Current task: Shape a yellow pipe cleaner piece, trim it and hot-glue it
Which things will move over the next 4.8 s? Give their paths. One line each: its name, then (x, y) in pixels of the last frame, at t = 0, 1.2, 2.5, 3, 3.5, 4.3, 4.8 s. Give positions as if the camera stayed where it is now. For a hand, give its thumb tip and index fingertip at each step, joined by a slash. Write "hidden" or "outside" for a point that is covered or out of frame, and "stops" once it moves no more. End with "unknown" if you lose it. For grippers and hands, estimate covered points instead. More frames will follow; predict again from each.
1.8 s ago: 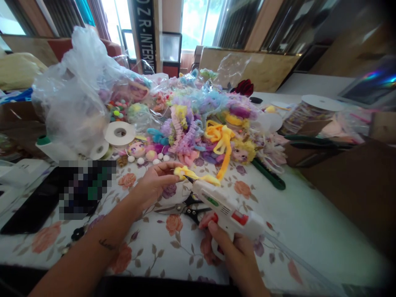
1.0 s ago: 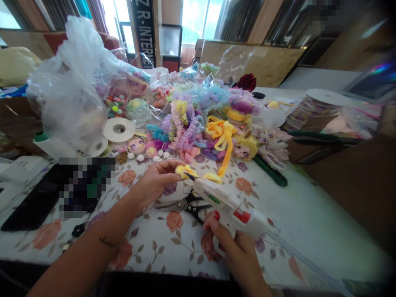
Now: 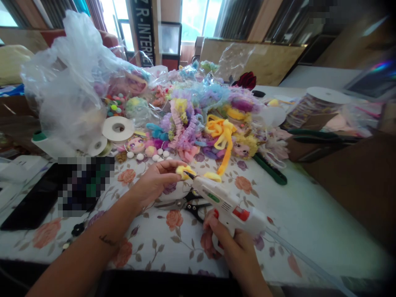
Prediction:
white hot glue gun: (230, 210) (231, 208) (232, 207) (233, 208) (231, 208) (229, 208) (307, 195)
left hand: (183, 177)/(184, 164) (183, 177)/(185, 164) (181, 174)/(183, 162) (181, 176)/(183, 163) (181, 174)/(183, 162) (180, 172)/(181, 160) (175, 167)/(173, 157)
right hand: (209, 214)/(206, 228) (209, 212)/(207, 228) (210, 212)/(207, 228) (211, 211)/(206, 227) (210, 212)/(207, 229) (208, 212)/(204, 220) (275, 197)/(265, 196)

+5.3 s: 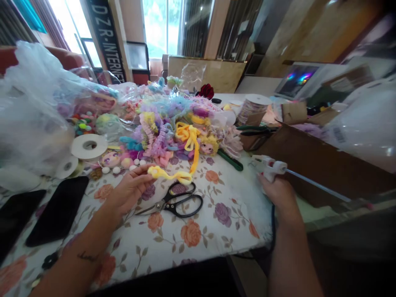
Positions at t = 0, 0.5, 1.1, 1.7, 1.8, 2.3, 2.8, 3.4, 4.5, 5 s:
yellow pipe cleaner piece: (167, 176) (168, 178) (165, 177) (169, 173) (169, 172) (165, 179) (164, 178) (164, 179) (167, 183) (167, 184)
left hand: (154, 176)/(153, 165) (158, 179)/(159, 167) (160, 177)/(159, 166) (104, 173)/(76, 179) (101, 164)/(77, 167) (164, 184)/(164, 162) (166, 184)/(162, 171) (167, 187)/(163, 175) (164, 184)/(165, 178) (165, 184)/(166, 180)
right hand: (258, 177)/(261, 182) (182, 180)/(179, 165) (167, 180)/(169, 180) (168, 175)/(173, 177) (168, 175)/(173, 177) (167, 182)/(169, 183) (167, 183)/(168, 182) (170, 180)/(169, 184) (170, 178)/(170, 183) (166, 179)/(171, 186)

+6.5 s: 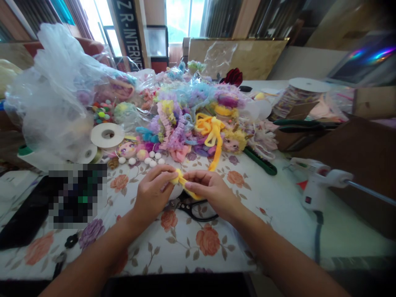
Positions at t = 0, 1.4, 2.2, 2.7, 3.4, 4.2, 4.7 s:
left hand: (173, 177)/(180, 177) (182, 182)/(185, 178) (181, 179)/(182, 175) stops
right hand: (184, 184)/(182, 178) (186, 178)/(189, 187) (186, 182)/(184, 180) (186, 181)/(184, 180) (186, 180)/(185, 182) (186, 181)/(186, 184) (184, 181)/(190, 181)

